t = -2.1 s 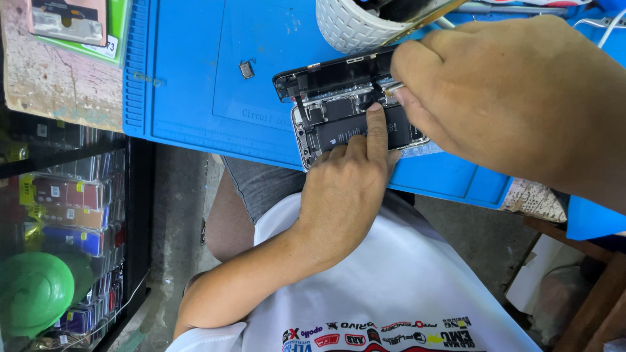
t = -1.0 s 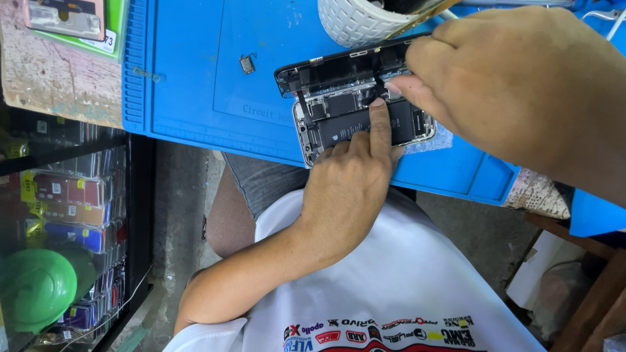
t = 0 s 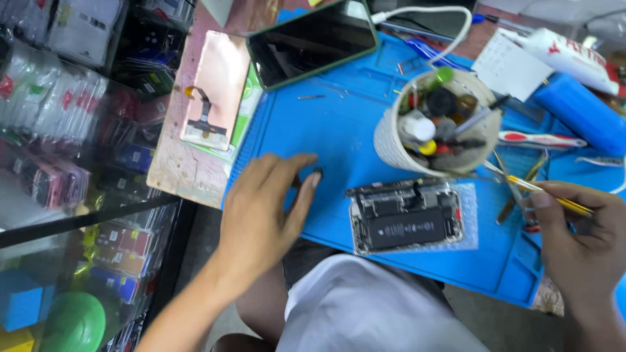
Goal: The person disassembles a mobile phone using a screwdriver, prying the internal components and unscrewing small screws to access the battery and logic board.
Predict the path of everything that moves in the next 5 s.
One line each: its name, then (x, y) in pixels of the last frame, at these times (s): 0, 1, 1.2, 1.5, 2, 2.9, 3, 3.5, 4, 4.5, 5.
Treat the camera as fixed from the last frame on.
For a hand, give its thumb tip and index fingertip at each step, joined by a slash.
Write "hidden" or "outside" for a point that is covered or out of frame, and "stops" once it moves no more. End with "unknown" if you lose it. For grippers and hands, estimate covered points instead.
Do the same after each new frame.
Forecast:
gold precision screwdriver: (540, 192) (562, 180) (560, 181) (574, 177) (563, 171) (534, 247) (434, 272) (330, 224) (329, 217) (329, 224) (327, 222)
left hand: (313, 184)/(311, 162) (348, 85)/(339, 89) (356, 88)/(351, 82) (366, 68)/(360, 65) (363, 92)/(353, 93) (300, 126)/(303, 125) (286, 157)/(298, 159) (288, 192)/(299, 195) (290, 192)/(303, 191) (283, 194)/(293, 195) (287, 198)/(295, 196)
right hand: (539, 201)/(550, 198) (557, 204)/(565, 195) (558, 201)/(565, 193) (564, 202)/(553, 196) (553, 182)/(542, 179) (487, 264)/(509, 263) (431, 277)/(452, 277) (334, 228)/(349, 231) (334, 222)/(347, 224) stops

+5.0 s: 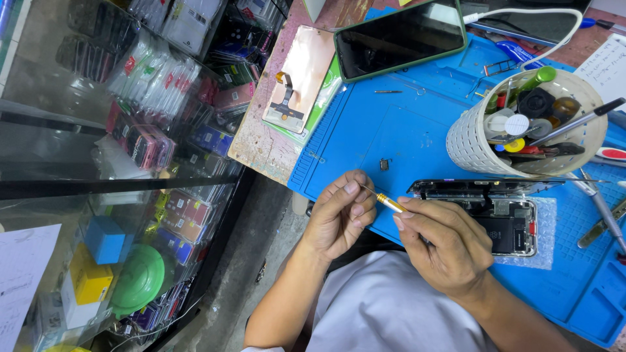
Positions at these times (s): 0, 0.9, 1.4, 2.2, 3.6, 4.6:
gold precision screwdriver: (393, 205) (394, 207) (393, 207) (390, 207) (516, 233) (560, 243)
left hand: (353, 184)/(361, 183) (342, 189)/(358, 187) (338, 192)/(359, 185) (350, 187)/(359, 186) (489, 287)/(478, 227) (474, 207)/(484, 157)
right hand: (397, 211)/(411, 210) (400, 212)/(417, 210) (398, 213)/(417, 211) (395, 213)/(411, 211) (503, 234)/(544, 220) (545, 241)/(607, 242)

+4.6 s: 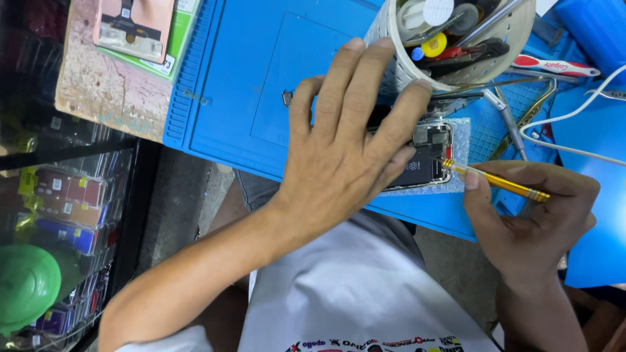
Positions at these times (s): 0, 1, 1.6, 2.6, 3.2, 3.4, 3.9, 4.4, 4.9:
gold precision screwdriver: (489, 179) (456, 168) (451, 165) (422, 149) (418, 149) (430, 152) (447, 169) (458, 190) (457, 209)
opened phone with exposed battery: (406, 152) (406, 152) (406, 152) (389, 156) stops
left hand: (406, 152)/(418, 86) (389, 148)/(373, 68) (391, 148)/(377, 70) (344, 139)/(316, 86) (375, 201)/(371, 172) (400, 223)/(399, 187) (383, 200)/(378, 173) (391, 199)/(391, 185) (383, 187)/(398, 183)
right hand: (475, 178)/(534, 174) (442, 169)/(491, 156) (438, 166)/(484, 152) (430, 162)/(455, 150) (426, 159)/(441, 152) (435, 161)/(444, 150) (451, 171)/(459, 161) (461, 195)/(468, 180) (461, 218)/(487, 214)

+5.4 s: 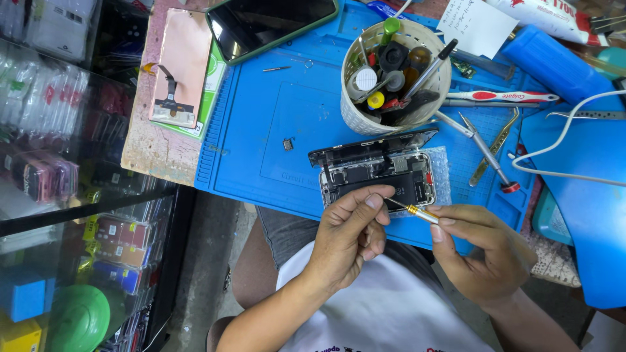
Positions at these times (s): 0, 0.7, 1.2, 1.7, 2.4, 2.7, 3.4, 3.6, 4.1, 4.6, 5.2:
gold precision screwdriver: (428, 217) (427, 214) (439, 208) (435, 213) (423, 225) (423, 224) (423, 221) (423, 221) (435, 193) (410, 189) (415, 184)
left hand: (371, 198)/(389, 193) (371, 199)/(389, 193) (371, 199)/(386, 194) (368, 197)/(379, 197) (363, 205)/(372, 202) (366, 207)/(374, 202) (369, 208)/(378, 200) (368, 210)/(381, 198) (362, 182)/(344, 143) (325, 154)/(320, 140) (328, 154)/(317, 138)
right hand: (430, 222)/(452, 219) (429, 221)/(451, 216) (437, 211)/(453, 204) (436, 217)/(450, 209) (426, 230)/(449, 225) (426, 230)/(449, 225) (426, 227)/(447, 223) (428, 226)/(451, 223) (434, 193)/(448, 193) (409, 191)/(417, 191) (417, 187)/(422, 191)

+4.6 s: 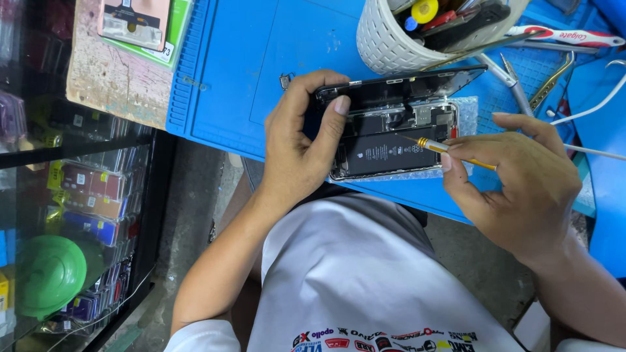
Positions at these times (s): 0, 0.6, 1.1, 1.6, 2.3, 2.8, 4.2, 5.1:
gold precision screwdriver: (447, 151) (452, 145) (447, 143) (443, 142) (442, 141) (447, 141) (472, 178) (446, 191)
left hand: (345, 98)/(338, 77) (349, 97)/(337, 74) (327, 94)/(322, 87) (316, 93)/(312, 88) (318, 94)/(315, 89) (322, 94)/(306, 76) (400, 182)/(404, 157) (400, 177)/(416, 159)
right hand: (444, 153)/(457, 153) (453, 148)/(461, 154) (450, 145)/(459, 148) (448, 144)/(455, 145) (446, 146)/(453, 146) (452, 148)/(461, 148) (473, 185)/(505, 188) (442, 195)/(463, 207)

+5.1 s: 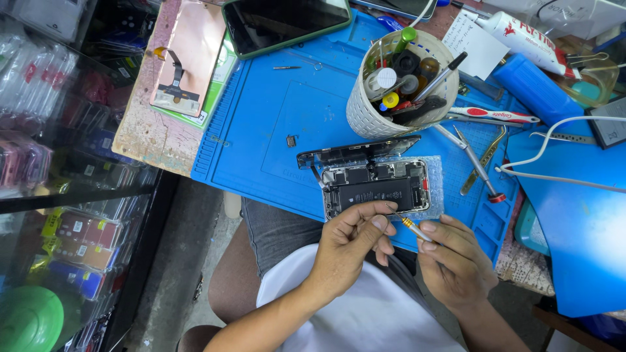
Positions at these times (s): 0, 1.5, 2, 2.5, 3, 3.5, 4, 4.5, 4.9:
gold precision screwdriver: (418, 232) (428, 220) (410, 204) (407, 198) (408, 200) (420, 217) (426, 217) (425, 217) (425, 226)
left hand: (381, 220)/(393, 207) (386, 243)/(387, 211) (390, 234)/(382, 199) (387, 232)/(377, 194) (386, 230)/(376, 193) (376, 219)/(372, 193) (381, 215)/(389, 206) (375, 208)/(384, 204) (374, 208)/(384, 206)
right hand: (415, 236)/(431, 244) (427, 223)/(440, 220) (411, 208)/(421, 205) (407, 202)/(416, 203) (407, 203)/(416, 200) (420, 218)/(431, 214) (433, 219)/(435, 213) (431, 219)/(434, 212) (427, 226)/(440, 223)

